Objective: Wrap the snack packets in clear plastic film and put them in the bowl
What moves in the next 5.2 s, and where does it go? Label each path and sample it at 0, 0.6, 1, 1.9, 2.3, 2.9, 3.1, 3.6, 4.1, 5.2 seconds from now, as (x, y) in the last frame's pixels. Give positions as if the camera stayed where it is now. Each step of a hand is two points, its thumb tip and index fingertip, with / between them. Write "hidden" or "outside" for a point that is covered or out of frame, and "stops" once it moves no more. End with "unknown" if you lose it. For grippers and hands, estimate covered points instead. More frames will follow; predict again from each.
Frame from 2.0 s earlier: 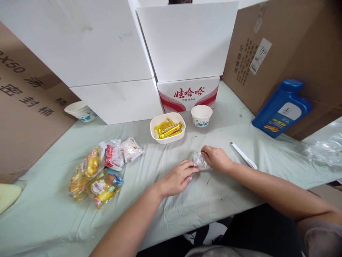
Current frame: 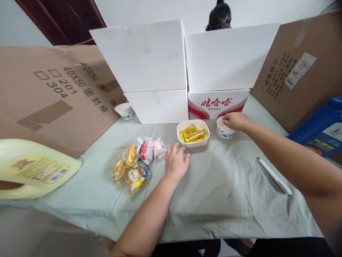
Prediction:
white and beige snack packet: (159, 148) (163, 145) (214, 166) (219, 173) (224, 172) (218, 171) (218, 173) (220, 173) (221, 173) (222, 177)
clear plastic film: (160, 149) (165, 146) (216, 167) (217, 174) (222, 173) (216, 172) (217, 174) (228, 172) (227, 173) (225, 189)
left hand: (188, 155)/(186, 151) (168, 153)/(167, 147) (202, 179)/(212, 184) (212, 179)/(215, 168) (209, 172)/(210, 172) (203, 170)/(203, 168) (210, 175)/(213, 168) (210, 175)/(212, 172) (217, 183)/(219, 188) (213, 185)/(218, 171)
right hand: (224, 123)/(225, 125) (256, 160)/(255, 157) (257, 164)/(255, 159) (233, 176)/(222, 171) (249, 168)/(245, 163) (246, 166)/(243, 162) (226, 179)/(222, 165) (251, 164)/(247, 163) (235, 178)/(230, 172) (240, 180)/(234, 169)

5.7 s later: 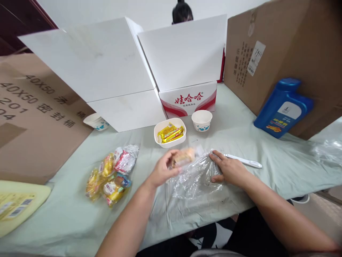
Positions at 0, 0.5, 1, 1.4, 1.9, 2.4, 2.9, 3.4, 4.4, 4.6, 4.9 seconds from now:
white and beige snack packet: (184, 157) (167, 127) stops
clear plastic film: (193, 178) (191, 174) (204, 179) (200, 175) (205, 169) (193, 177) (193, 175) (199, 171) (195, 173) (195, 170) (196, 168)
left hand: (180, 166)/(180, 151) (178, 145)/(180, 138) (203, 200)/(209, 175) (195, 199)/(194, 167) (185, 178)/(182, 159) (169, 162)/(169, 163) (165, 160)/(166, 159) (182, 198)/(179, 195) (174, 176)/(168, 174) (175, 165)/(168, 163) (173, 165)/(169, 158)
right hand: (212, 178)/(209, 155) (212, 178)/(209, 155) (210, 170)/(205, 158) (203, 180)/(209, 153) (225, 153)/(227, 144) (209, 200)/(201, 165) (213, 194)/(208, 157) (221, 195)/(213, 172) (220, 166)/(220, 166) (220, 162)/(219, 160) (220, 159)/(218, 154)

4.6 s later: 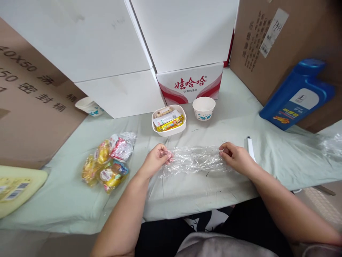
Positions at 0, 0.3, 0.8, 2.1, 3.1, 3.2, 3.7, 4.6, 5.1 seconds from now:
clear plastic film: (194, 161) (195, 158) (196, 156) (199, 159) (202, 158) (202, 157) (203, 158) (205, 159) (197, 151)
left hand: (174, 155)/(166, 153) (172, 155)/(168, 148) (169, 152)/(168, 149) (171, 155)/(170, 152) (169, 154)/(177, 148) (169, 154)/(176, 146) (170, 154)/(175, 146) (184, 164)/(184, 156) (177, 163)/(178, 154)
right hand: (221, 153)/(220, 151) (221, 150)/(218, 145) (223, 149)/(220, 143) (227, 147)/(223, 144) (232, 143)/(228, 141) (232, 143)/(228, 142) (230, 142)/(228, 140) (228, 153)/(226, 154) (218, 150)/(217, 143)

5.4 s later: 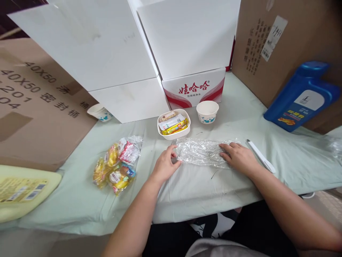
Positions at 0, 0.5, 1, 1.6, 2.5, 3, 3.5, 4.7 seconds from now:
clear plastic film: (201, 153) (201, 153) (200, 158) (198, 148) (197, 151) (201, 157) (198, 156) (211, 163)
left hand: (179, 160)/(177, 147) (180, 157)/(181, 148) (178, 157)/(183, 155) (179, 161)/(182, 155) (169, 167)/(173, 168) (173, 155)/(173, 155) (171, 153)/(170, 154) (208, 188)/(206, 157)
right hand: (222, 152)/(221, 145) (222, 152)/(221, 145) (219, 154)/(217, 146) (227, 152)/(222, 146) (231, 159)/(228, 162) (228, 150)/(226, 150) (226, 149)/(227, 150) (218, 150)/(209, 149)

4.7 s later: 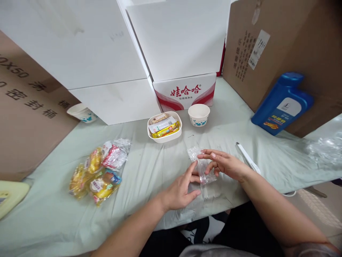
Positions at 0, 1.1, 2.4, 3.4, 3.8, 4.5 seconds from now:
clear plastic film: (202, 167) (193, 164) (198, 170) hidden hidden hidden
red snack packet: (114, 158) (114, 158) (114, 158) (114, 158) (114, 158) (178, 163)
clear plastic film: (118, 160) (118, 160) (118, 160) (118, 160) (118, 160) (180, 166)
white pen-shaped cutter: (248, 158) (248, 158) (248, 158) hidden hidden (223, 148)
left hand: (198, 193)/(197, 161) (190, 173)/(194, 168) (187, 176)/(197, 173) (181, 173)/(189, 174) (164, 160)/(165, 154) (170, 160)/(172, 152)
right hand: (208, 154)/(200, 152) (199, 164)/(196, 144) (202, 159)/(202, 160) (194, 110)/(197, 113) (204, 124)/(204, 123) (228, 149)/(226, 146)

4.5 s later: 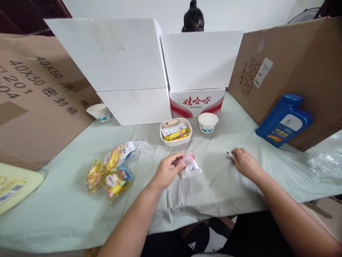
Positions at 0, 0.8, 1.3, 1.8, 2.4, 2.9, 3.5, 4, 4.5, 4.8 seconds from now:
red snack packet: (189, 165) (198, 165) (191, 165) (195, 167) (195, 166) (196, 168) (196, 170) (196, 172) (197, 175) (196, 177)
clear plastic film: (191, 168) (199, 167) (189, 166) (189, 168) (194, 168) (196, 172) (200, 184) (200, 189) (201, 169) (195, 185)
white pen-shaped cutter: (231, 155) (226, 159) (246, 161) stops
left hand: (181, 162)/(183, 155) (193, 169)/(192, 167) (193, 170)/(192, 159) (178, 164)/(175, 162) (175, 161)/(173, 162) (185, 164)/(187, 159) (193, 194)/(191, 199) (185, 193)/(193, 181) (184, 198)/(192, 164) (186, 184)/(180, 156)
right hand: (234, 156)/(232, 153) (228, 160)/(223, 159) (197, 173)/(189, 166) (205, 165)/(202, 165) (219, 161)/(216, 163) (209, 170)/(207, 160) (221, 193)/(220, 202) (214, 183)/(205, 167) (212, 140)/(210, 142) (197, 179)/(192, 168)

